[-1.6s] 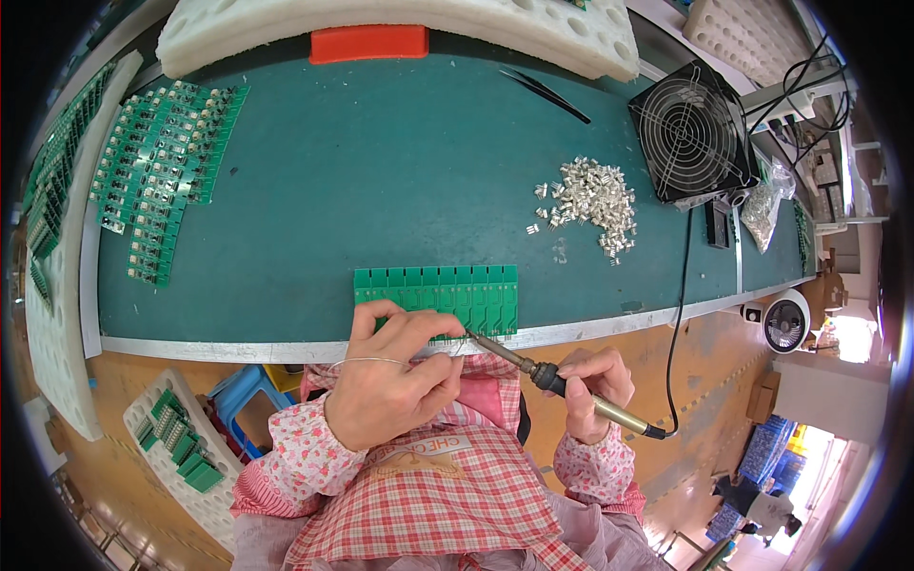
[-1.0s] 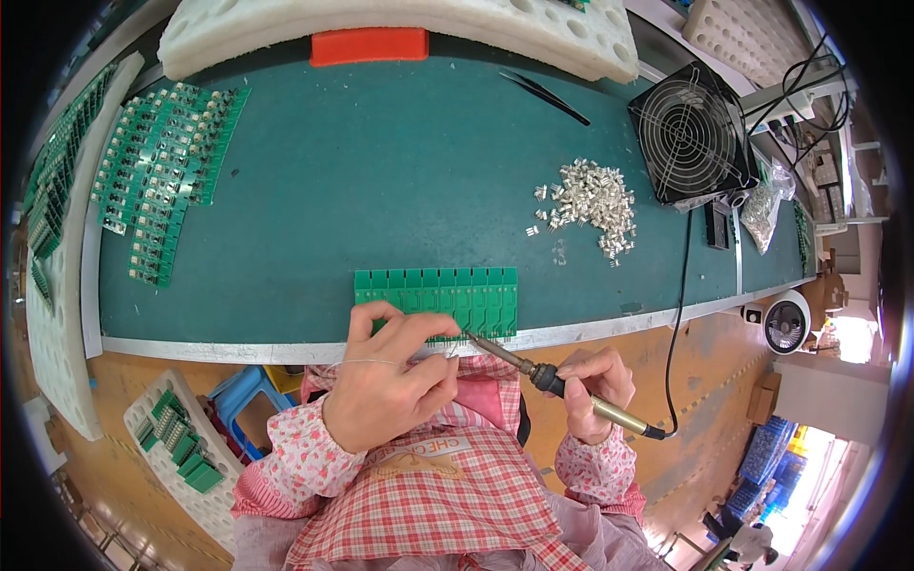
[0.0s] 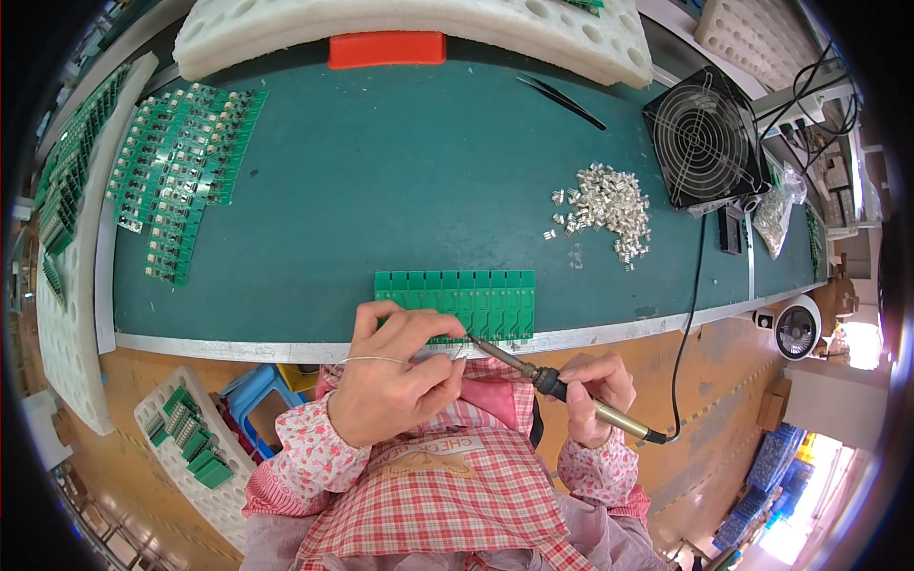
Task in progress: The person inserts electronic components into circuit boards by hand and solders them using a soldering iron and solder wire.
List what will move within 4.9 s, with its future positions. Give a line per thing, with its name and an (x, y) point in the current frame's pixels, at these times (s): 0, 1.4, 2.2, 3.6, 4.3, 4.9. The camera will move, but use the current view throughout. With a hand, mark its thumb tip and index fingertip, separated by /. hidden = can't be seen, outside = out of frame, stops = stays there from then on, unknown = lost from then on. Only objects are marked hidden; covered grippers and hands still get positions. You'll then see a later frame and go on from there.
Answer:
soldering iron: (566, 391) (555, 390) (554, 391) (543, 393) (556, 393) (523, 370)
solder wire: (400, 360) (385, 358) (380, 357) (374, 355) (366, 359) (373, 384)
left hand: (453, 368)/(432, 378) (436, 364)/(411, 380) (434, 361)/(413, 378) (421, 364)/(405, 373) (419, 367)/(398, 381) (410, 392)/(384, 395)
right hand: (566, 385)/(571, 376) (556, 385)/(561, 376) (552, 386)/(558, 377) (542, 387)/(549, 379) (561, 386)/(561, 375) (491, 389)/(502, 372)

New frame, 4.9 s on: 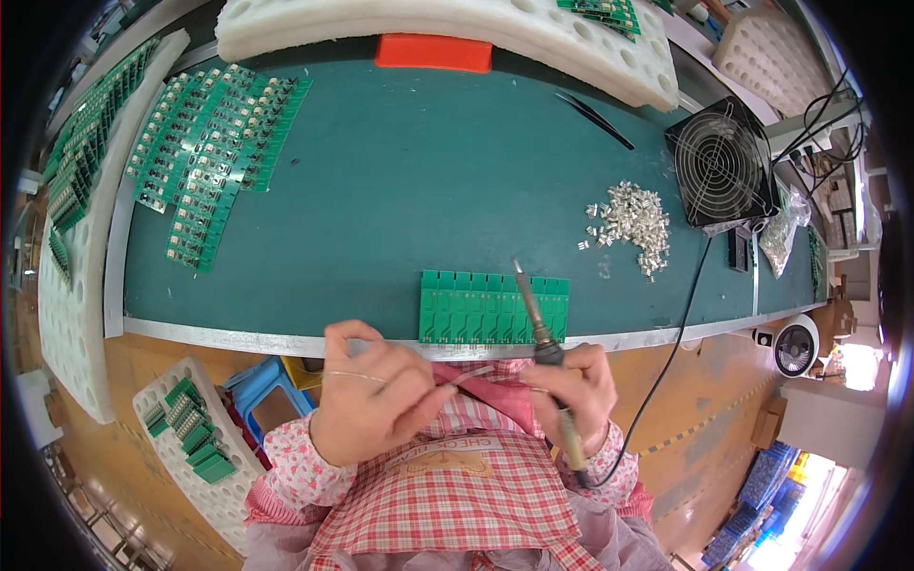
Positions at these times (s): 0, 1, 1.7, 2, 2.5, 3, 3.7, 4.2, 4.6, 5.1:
soldering iron: (554, 371) (558, 397) (557, 396) (556, 398) (559, 399) (543, 398) (542, 399) (545, 398) (550, 397) (532, 395)
solder wire: (407, 383) (378, 360) (375, 358) (377, 358) (372, 361) (371, 364) (370, 356) (370, 354) stops
left hand: (443, 391)/(420, 393) (428, 369)/(407, 379) (430, 368)/(406, 378) (430, 367)/(407, 377) (425, 366)/(406, 376) (422, 368)/(403, 378) (419, 364)/(397, 377) (419, 365)/(401, 375) (415, 367)/(399, 373) (411, 364)/(391, 374)
right hand: (522, 390)/(536, 372) (551, 394)/(563, 382) (552, 394)/(564, 383) (549, 397)/(564, 383) (553, 397)/(566, 382) (538, 397)/(552, 382) (537, 398)/(549, 385) (543, 396)/(555, 382) (547, 396)/(558, 380) (529, 393)/(540, 377)

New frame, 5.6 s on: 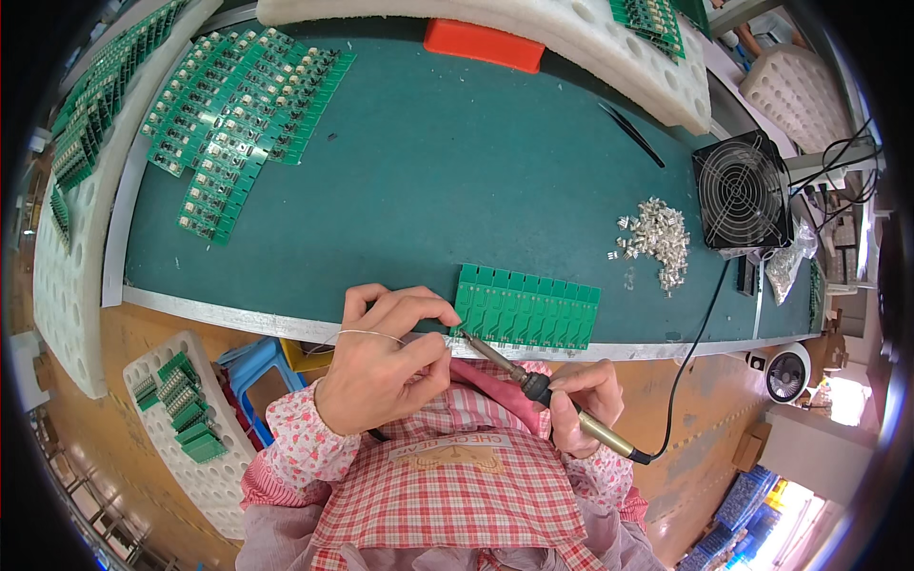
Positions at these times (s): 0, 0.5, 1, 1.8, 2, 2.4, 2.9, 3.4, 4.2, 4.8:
green circuit board panel: (527, 307) (527, 307) (527, 307) (547, 240) (529, 249) (510, 245) (512, 254) (501, 259) stops
soldering iron: (551, 398) (550, 399) (595, 381) (612, 273) (589, 286) (563, 294) (595, 239) (587, 260) (624, 269) (584, 270)
solder wire: (390, 337) (389, 335) (385, 333) (390, 300) (424, 284) (450, 308) (401, 169) (421, 139) (414, 166) (414, 170)
left hand: (437, 356)/(426, 362) (437, 354)/(423, 361) (436, 355)/(421, 360) (436, 300)/(430, 303) (475, 294)/(472, 291) (499, 323)/(511, 313) (451, 194)/(441, 198) (473, 166)/(463, 172) (473, 202)/(461, 204) (475, 204)/(459, 207)
right hand: (552, 395)/(565, 382) (547, 394)/(558, 384) (616, 405)/(604, 361) (541, 302)/(615, 243) (529, 320)/(588, 262) (531, 326)/(537, 298) (547, 260)/(573, 227) (526, 280)/(563, 244) (625, 258)/(625, 253) (572, 268)/(581, 261)

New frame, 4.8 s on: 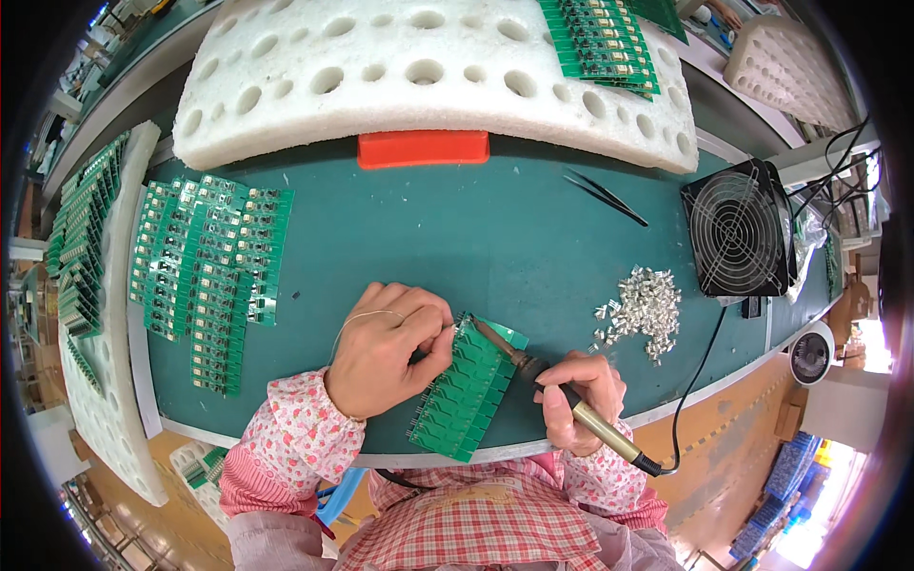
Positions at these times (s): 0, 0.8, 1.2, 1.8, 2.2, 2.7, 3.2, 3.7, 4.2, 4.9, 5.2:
soldering iron: (554, 384) (543, 397) (568, 389) (553, 387) (551, 391) (552, 390) (577, 399) (552, 401) (543, 404) (553, 403) (553, 400)
left hand: (443, 330)/(425, 344) (444, 330)/(429, 340) (442, 332)/(427, 342) (447, 333)/(433, 340) (444, 333)/(433, 338) (449, 332)/(440, 331) (436, 336)/(420, 343) (440, 345)/(426, 349) stops
right hand: (541, 384)/(551, 375) (528, 397)/(536, 387) (556, 390)/(562, 379) (547, 387)/(552, 376) (541, 393)/(549, 380) (542, 392)/(548, 380) (573, 396)/(573, 387) (546, 398)/(547, 390) (538, 407)/(542, 392) (550, 402)/(550, 395) (548, 398)/(548, 388)

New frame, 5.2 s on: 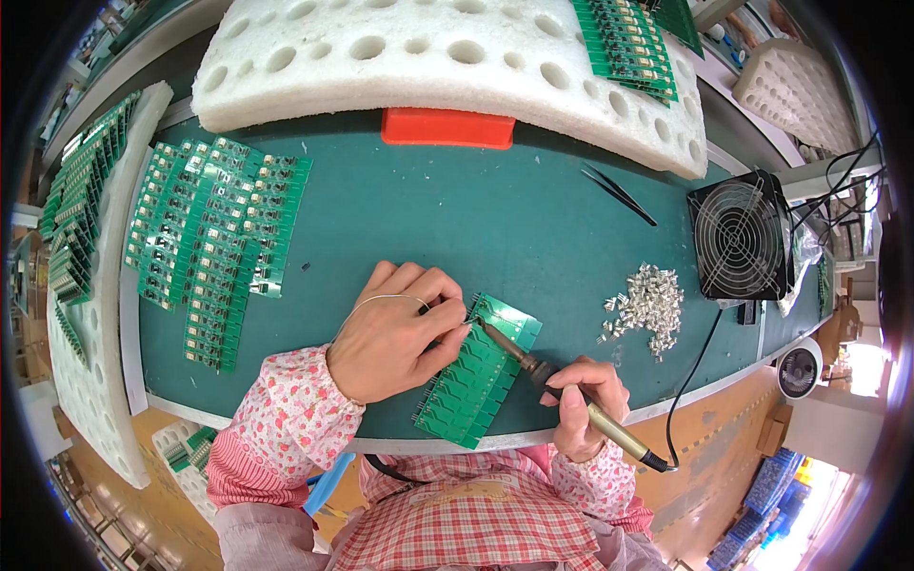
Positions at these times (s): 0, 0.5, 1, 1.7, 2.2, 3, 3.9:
soldering iron: (564, 388) (562, 387) (559, 388) (527, 402) (577, 399) (555, 397) (556, 400)
solder wire: (388, 295) (388, 294) (389, 297) (410, 419) (354, 343) (362, 348) (362, 347)
left hand: (455, 332)/(445, 329) (453, 331)/(445, 325) (454, 330)/(447, 325) (462, 425)/(465, 420) (426, 349)/(417, 359) (443, 359)/(434, 364) (444, 360)/(437, 361)
right hand: (560, 386)/(559, 376) (557, 384)/(558, 375) (556, 385)/(557, 376) (497, 420)/(502, 404) (575, 390)/(583, 380) (547, 394)/(559, 384) (545, 398)/(558, 386)

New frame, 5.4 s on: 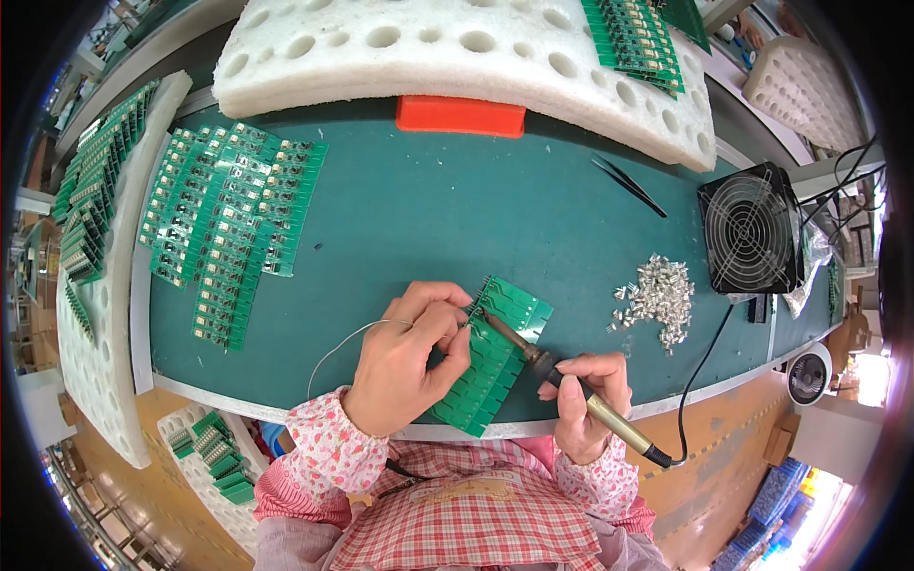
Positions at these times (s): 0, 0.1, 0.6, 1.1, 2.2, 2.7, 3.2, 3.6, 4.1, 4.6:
soldering iron: (567, 383) (568, 383) (570, 382) (567, 394) (558, 396) (564, 398) (556, 392) (557, 393) (568, 396) (565, 406)
solder wire: (376, 323) (376, 323) (375, 321) (367, 335) (375, 332) (372, 330) (376, 329) (376, 329) (369, 330) (367, 351)
left hand: (455, 337)/(445, 344) (456, 336)/(445, 343) (451, 334)/(449, 335) (448, 354)/(435, 362) (456, 350)/(445, 355) (451, 350)/(440, 357) (454, 346)/(446, 350) (454, 346)/(445, 349) (446, 339)/(436, 344) (447, 362)/(433, 370)
right hand: (559, 376)/(567, 366) (558, 375)/(567, 365) (562, 378)/(572, 366) (563, 389)/(572, 380) (548, 395)/(561, 381) (560, 394)/(571, 382) (545, 390)/(559, 379) (546, 391)/(560, 380) (554, 393)/(567, 382) (564, 403)/(568, 390)

